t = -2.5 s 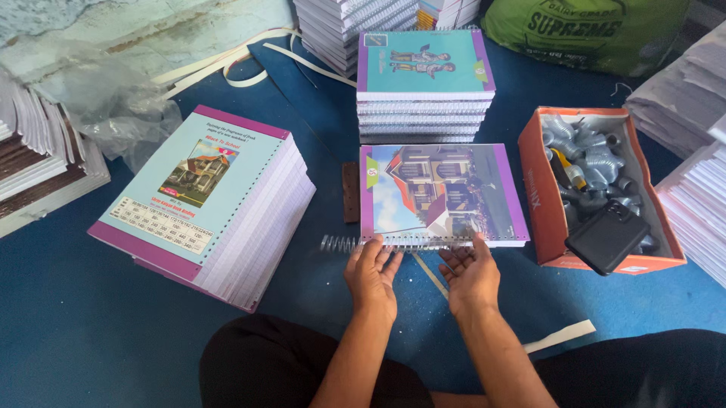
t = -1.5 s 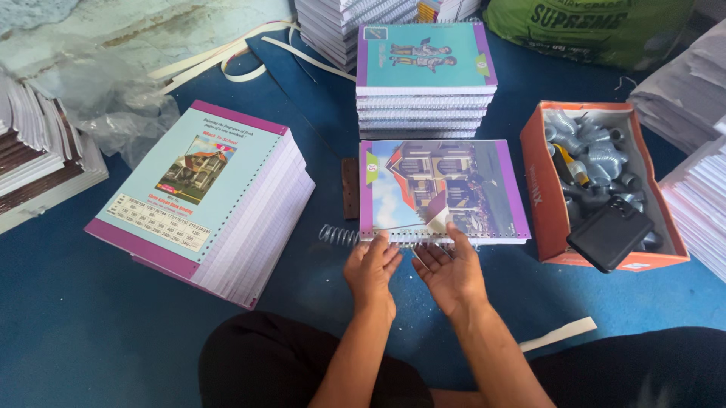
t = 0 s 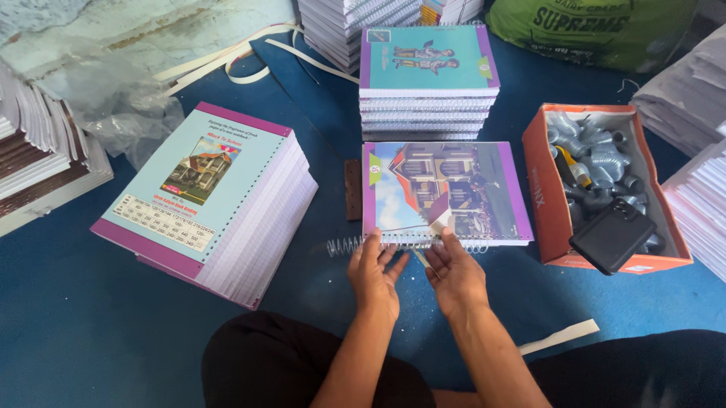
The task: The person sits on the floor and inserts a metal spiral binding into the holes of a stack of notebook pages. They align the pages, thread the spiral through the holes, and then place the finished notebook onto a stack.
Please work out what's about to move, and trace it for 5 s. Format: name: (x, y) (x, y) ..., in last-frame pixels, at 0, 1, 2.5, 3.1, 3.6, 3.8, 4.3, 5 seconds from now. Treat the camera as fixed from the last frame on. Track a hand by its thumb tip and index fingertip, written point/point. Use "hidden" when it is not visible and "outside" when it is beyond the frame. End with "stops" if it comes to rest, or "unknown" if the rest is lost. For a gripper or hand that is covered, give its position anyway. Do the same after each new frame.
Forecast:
left hand: (375, 234)/(379, 234) (381, 238)/(384, 234) (383, 237)/(367, 236) (374, 243)/(349, 238) (388, 239)/(362, 233) (389, 234)/(373, 237) stops
right hand: (449, 234)/(441, 241) (486, 231)/(468, 250) (451, 227)/(435, 235) (441, 229)/(429, 242) (438, 229)/(434, 246) (458, 227)/(438, 240) (490, 236)/(471, 243) (490, 231)/(464, 239)

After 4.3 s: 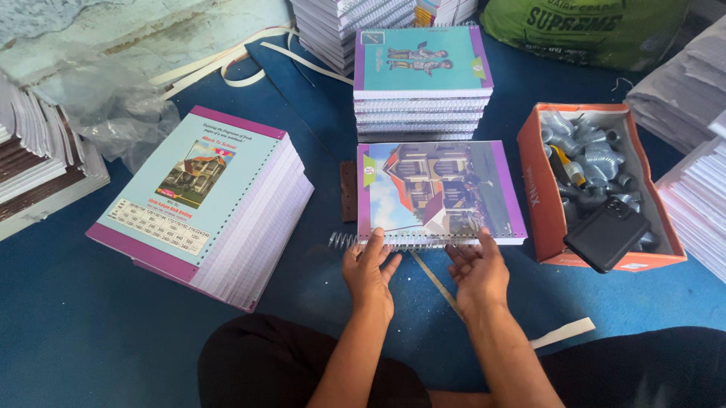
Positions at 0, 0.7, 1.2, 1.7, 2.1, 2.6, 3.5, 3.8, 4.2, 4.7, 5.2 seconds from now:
left hand: (378, 232)/(372, 236) (384, 238)/(372, 237) (371, 238)/(357, 234) (365, 232)/(366, 236) (377, 232)/(367, 240) (391, 238)/(375, 234) (372, 238)/(370, 239) (371, 244)/(359, 235) (375, 228)/(366, 238) (384, 235)/(358, 237) (379, 237)/(357, 234)
right hand: (486, 233)/(468, 241) (487, 228)/(461, 237) (463, 228)/(452, 243) (456, 236)/(455, 241) (463, 234)/(451, 233) (470, 231)/(457, 241) (491, 228)/(474, 233) (491, 219)/(474, 241) (461, 235)/(456, 235) (466, 230)/(456, 238) (462, 227)/(453, 247)

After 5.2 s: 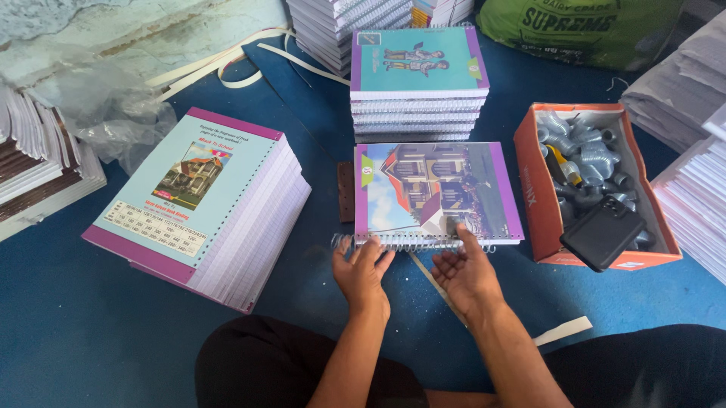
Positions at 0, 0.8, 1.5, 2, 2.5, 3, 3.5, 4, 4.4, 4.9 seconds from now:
left hand: (377, 237)/(355, 235) (391, 237)/(374, 244) (376, 231)/(378, 245) (376, 231)/(376, 243) (362, 238)/(385, 278) (462, 183)/(445, 199) (473, 139)/(456, 144) (472, 146)/(459, 144) (500, 148)/(480, 119) (435, 268)/(435, 269)
right hand: (460, 228)/(451, 247) (460, 237)/(453, 238) (505, 236)/(478, 241) (497, 232)/(479, 246) (492, 225)/(480, 244) (527, 224)/(485, 232) (548, 210)/(484, 251) (544, 203)/(479, 243) (498, 233)/(475, 238) (490, 235)/(473, 241)

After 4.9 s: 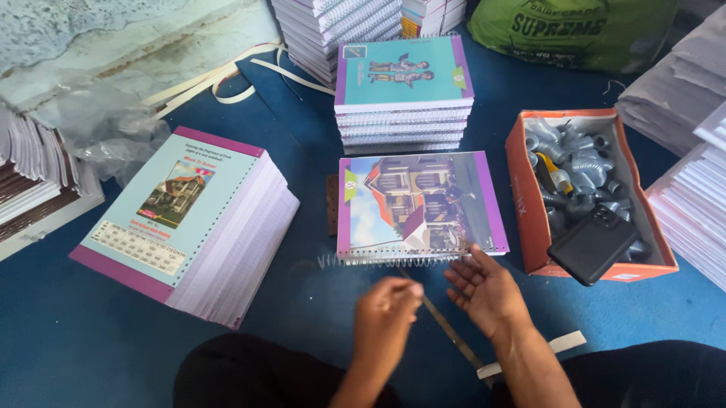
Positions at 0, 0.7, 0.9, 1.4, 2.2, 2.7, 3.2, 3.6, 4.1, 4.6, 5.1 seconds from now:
left hand: (416, 287)/(417, 288) (358, 255)/(360, 253) (358, 251)/(361, 260) (364, 256)/(361, 253) (367, 255)/(362, 255) (360, 256)/(351, 250) (362, 259)/(350, 250) (362, 252)/(360, 255) (361, 253)/(355, 256) (358, 251)/(359, 256) (364, 257)/(355, 254)
right hand: (477, 249)/(462, 255) (477, 236)/(462, 259) (467, 249)/(459, 247) (464, 240)/(447, 260) (463, 247)/(450, 249) (458, 243)/(443, 259) (452, 242)/(442, 261) (444, 254)/(444, 256) (444, 252)/(444, 259) (492, 250)/(469, 251) (492, 243)/(469, 249)

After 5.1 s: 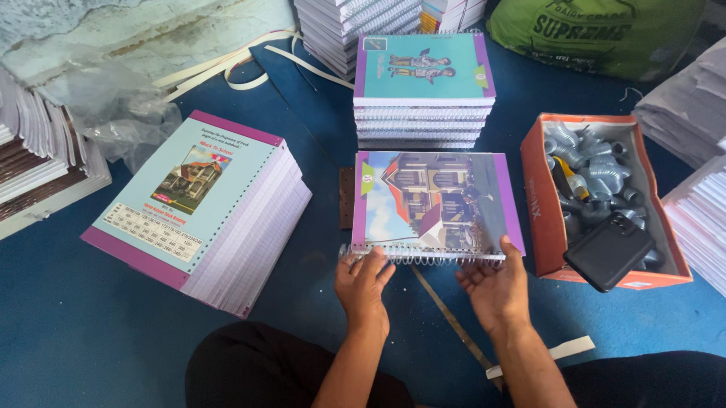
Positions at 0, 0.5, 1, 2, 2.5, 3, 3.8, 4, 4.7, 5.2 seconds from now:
left hand: (378, 252)/(367, 249) (362, 252)/(354, 245) (360, 250)/(349, 247) (369, 244)/(361, 251) (383, 247)/(358, 251) (366, 251)/(351, 247) (382, 244)/(380, 253) (369, 247)/(372, 247) stops
right hand: (507, 243)/(482, 249) (486, 245)/(475, 256) (475, 249)/(472, 253) (466, 254)/(462, 254) (510, 251)/(481, 248) (510, 241)/(485, 264) (461, 256)/(462, 247) (462, 246)/(460, 257) (475, 249)/(469, 249) (484, 251)/(474, 251)

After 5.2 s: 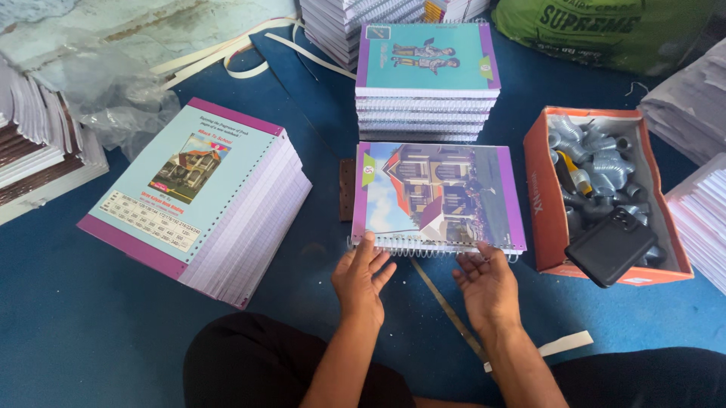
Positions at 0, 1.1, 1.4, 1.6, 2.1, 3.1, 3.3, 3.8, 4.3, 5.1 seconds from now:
left hand: (369, 237)/(373, 244) (365, 241)/(372, 237) (370, 235)/(375, 248) (360, 239)/(370, 240) (366, 246)/(373, 241) (363, 237)/(370, 241) (369, 237)/(378, 243) (358, 238)/(363, 241) (354, 240)/(360, 238) (374, 237)/(378, 249)
right hand: (487, 246)/(477, 246) (516, 233)/(498, 261) (519, 241)/(489, 236) (509, 239)/(488, 244) (519, 237)/(493, 255) (477, 243)/(473, 247) (480, 237)/(473, 253) (486, 236)/(476, 251) (515, 243)/(499, 250) (492, 248)/(483, 243)

